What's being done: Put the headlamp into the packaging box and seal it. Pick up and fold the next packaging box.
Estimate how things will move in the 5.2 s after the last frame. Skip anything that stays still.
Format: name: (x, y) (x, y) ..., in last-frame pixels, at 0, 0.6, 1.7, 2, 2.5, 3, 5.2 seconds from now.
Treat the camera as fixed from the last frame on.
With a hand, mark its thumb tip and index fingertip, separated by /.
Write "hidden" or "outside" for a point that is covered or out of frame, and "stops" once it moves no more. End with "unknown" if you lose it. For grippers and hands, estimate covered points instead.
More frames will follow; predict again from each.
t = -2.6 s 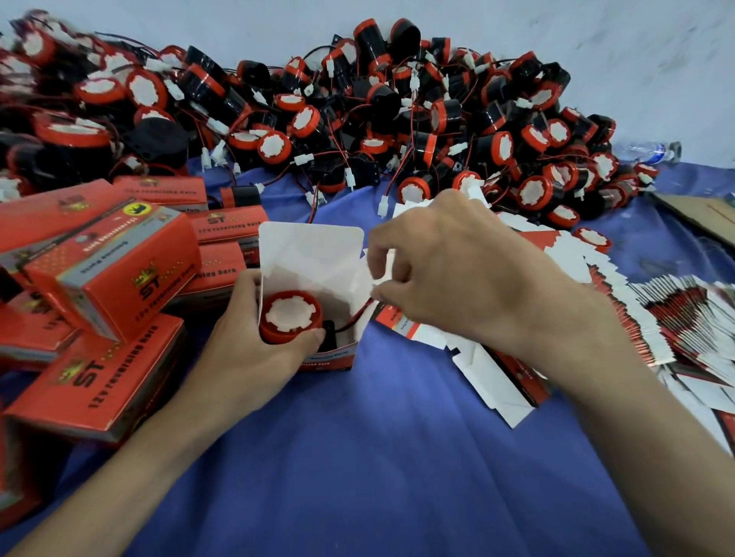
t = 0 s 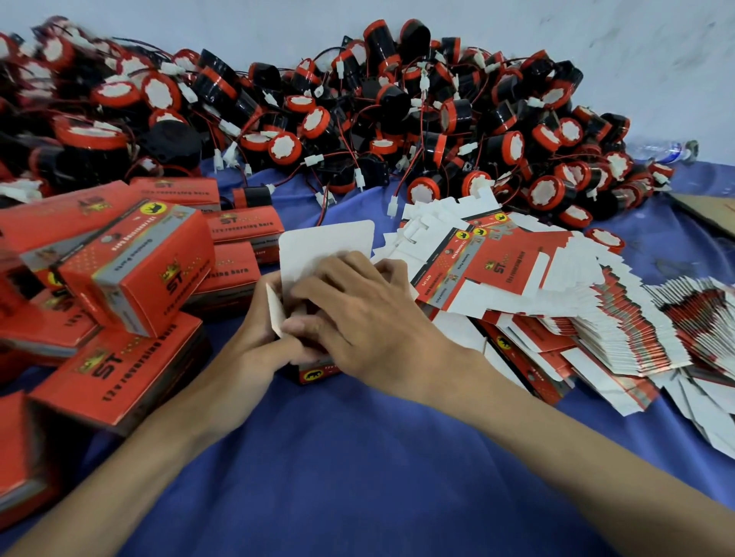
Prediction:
red packaging box: (322, 333) (320, 333) (332, 348) (337, 348) (335, 349) (333, 347) hidden
left hand: (320, 356)/(311, 285) (308, 356)/(318, 293) (324, 307)/(343, 285) (334, 322)/(349, 306) (338, 334)/(352, 296) (333, 347)/(343, 304) (321, 323)/(331, 314)
right hand: (282, 309)/(287, 305) (302, 320)/(298, 309) (364, 312)/(374, 274) (383, 285)/(345, 282) (354, 328)/(358, 291) (357, 331)/(372, 297) (442, 286)/(409, 274)

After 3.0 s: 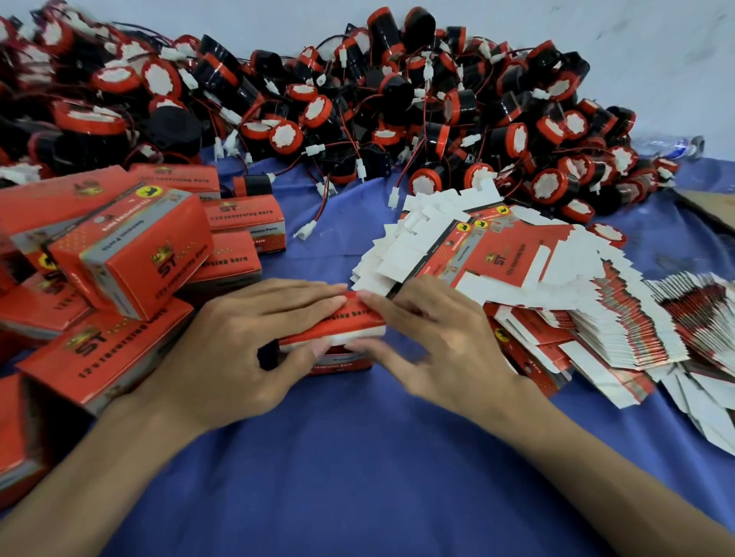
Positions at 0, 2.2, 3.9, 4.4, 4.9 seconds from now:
red packaging box: hidden (401, 283) (299, 284) (325, 300) (325, 352)
left hand: (331, 335)/(341, 293) (319, 311)/(330, 303) unknown
right hand: (355, 320)/(371, 286) (441, 277)/(408, 265) (317, 389)/(325, 269) (360, 336)/(354, 248) (342, 379)/(318, 265)

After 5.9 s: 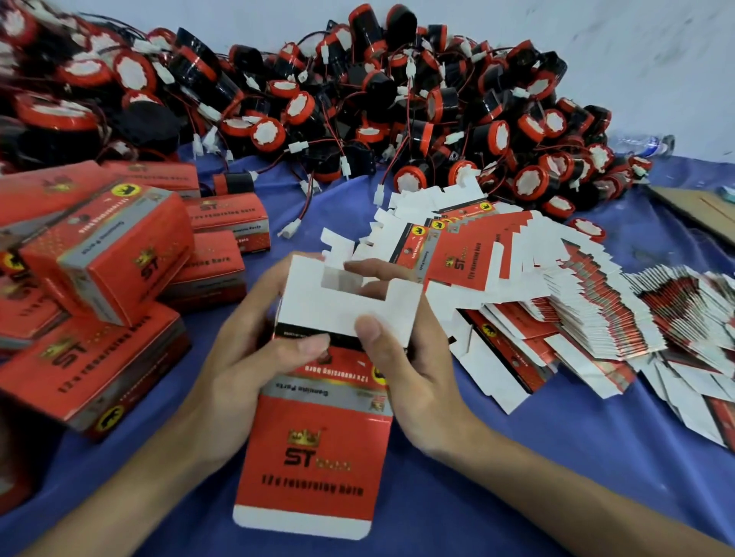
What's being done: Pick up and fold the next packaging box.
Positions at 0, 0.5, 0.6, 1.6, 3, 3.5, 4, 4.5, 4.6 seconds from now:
red packaging box: (331, 368) (318, 378) (319, 384) (323, 377) (330, 370) (326, 374) (335, 372) (335, 365) (332, 364)
left hand: (324, 344)/(335, 263) (276, 319)/(238, 300) (302, 326)/(240, 291) (318, 315)/(328, 285) (325, 297)/(331, 277) (317, 311)/(318, 305) (333, 292)/(315, 315) (335, 313)/(322, 326) (333, 312)/(322, 327)
right hand: (357, 309)/(344, 275) (373, 303)/(367, 303) (377, 310)/(365, 279) (351, 311)/(349, 344) (351, 318)/(333, 271) (347, 309)/(323, 317) (355, 304)/(340, 301) (351, 298)/(333, 315) (355, 300)/(332, 316)

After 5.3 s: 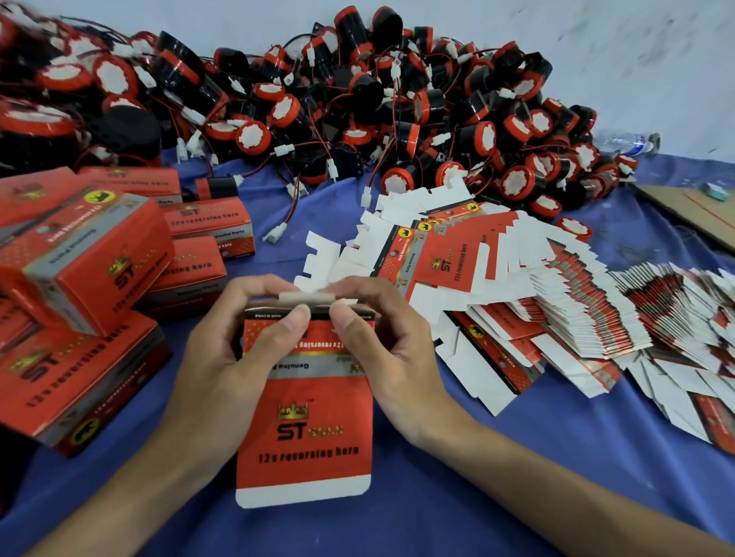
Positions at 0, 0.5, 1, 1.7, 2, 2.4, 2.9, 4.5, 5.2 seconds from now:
red packaging box: (308, 368) (308, 380) (307, 389) (301, 305) (299, 295) (294, 295) (271, 280) (292, 314) (271, 316)
left hand: (317, 321)/(308, 295) (307, 319)/(306, 339) (321, 335)/(327, 331) (242, 264)/(266, 245) (247, 280)/(273, 271) (261, 281)/(281, 276) (243, 276)/(255, 248) (306, 365)/(287, 284) (303, 367)/(270, 270)
right hand: (337, 307)/(323, 294) (336, 308)/(318, 335) (332, 313)/(312, 330) (313, 330)/(331, 256) (308, 282)/(304, 257) (307, 273)/(298, 266) (323, 275)/(320, 301) (277, 290)/(267, 288) (275, 293)/(254, 292)

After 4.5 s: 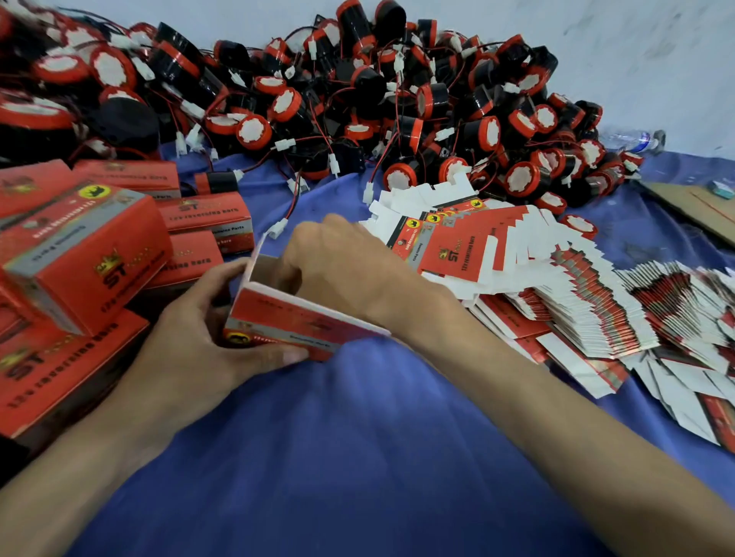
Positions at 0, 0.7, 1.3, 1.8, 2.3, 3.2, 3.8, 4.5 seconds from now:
red packaging box: (293, 312) (271, 314) (273, 299) (290, 315) (301, 316) (303, 428) (283, 309) (279, 296)
left hand: (306, 364)/(288, 281) (304, 366)/(270, 266) (299, 357)/(257, 266) (269, 330)/(261, 267) (273, 333)/(281, 272) (294, 439)/(327, 338) (272, 274)/(272, 259) (284, 297)/(268, 261)
right hand: (277, 287)/(267, 285) (275, 291)/(254, 289) (294, 281)/(254, 269) (290, 275)/(262, 263) (316, 280)/(279, 275) (275, 273)/(268, 277) (277, 222)/(328, 268) (291, 287)/(296, 286)

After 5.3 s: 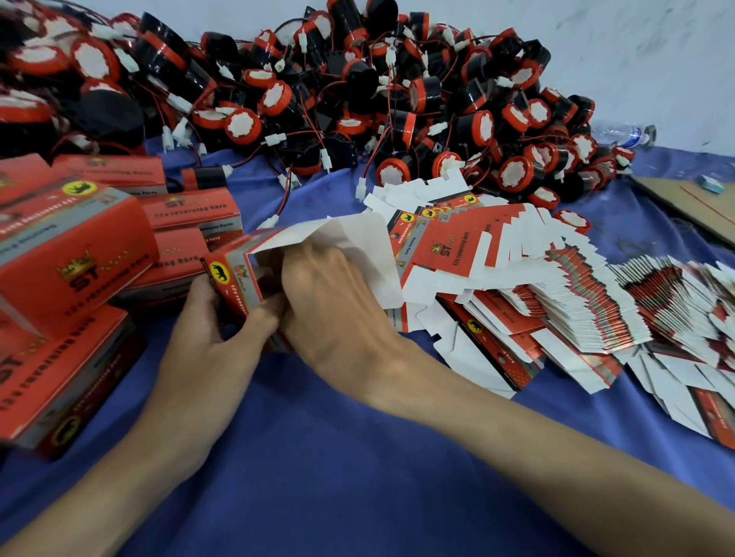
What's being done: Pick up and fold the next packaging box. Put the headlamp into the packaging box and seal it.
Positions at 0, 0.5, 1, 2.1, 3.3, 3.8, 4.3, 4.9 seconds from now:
red packaging box: (273, 281) (270, 280) (270, 298) (267, 297) (256, 298) (251, 295) (267, 330) (264, 326)
red and black headlamp: (393, 170) (393, 170) (393, 170) (393, 170) hidden (329, 265) (254, 263) (246, 286)
left hand: (283, 301)/(275, 266) (275, 305)/(252, 260) (310, 330)/(265, 245) (293, 319)/(250, 274) (304, 324)/(223, 274) (285, 318)/(219, 272) (238, 299)/(240, 274) (230, 328)/(255, 263)
right hand: (284, 288)/(274, 268) (278, 293)/(269, 295) (296, 319)/(289, 337) (317, 167)/(326, 172) (293, 281)/(298, 242) (307, 279)/(310, 232) (247, 287)/(226, 197) (256, 309)/(246, 233)

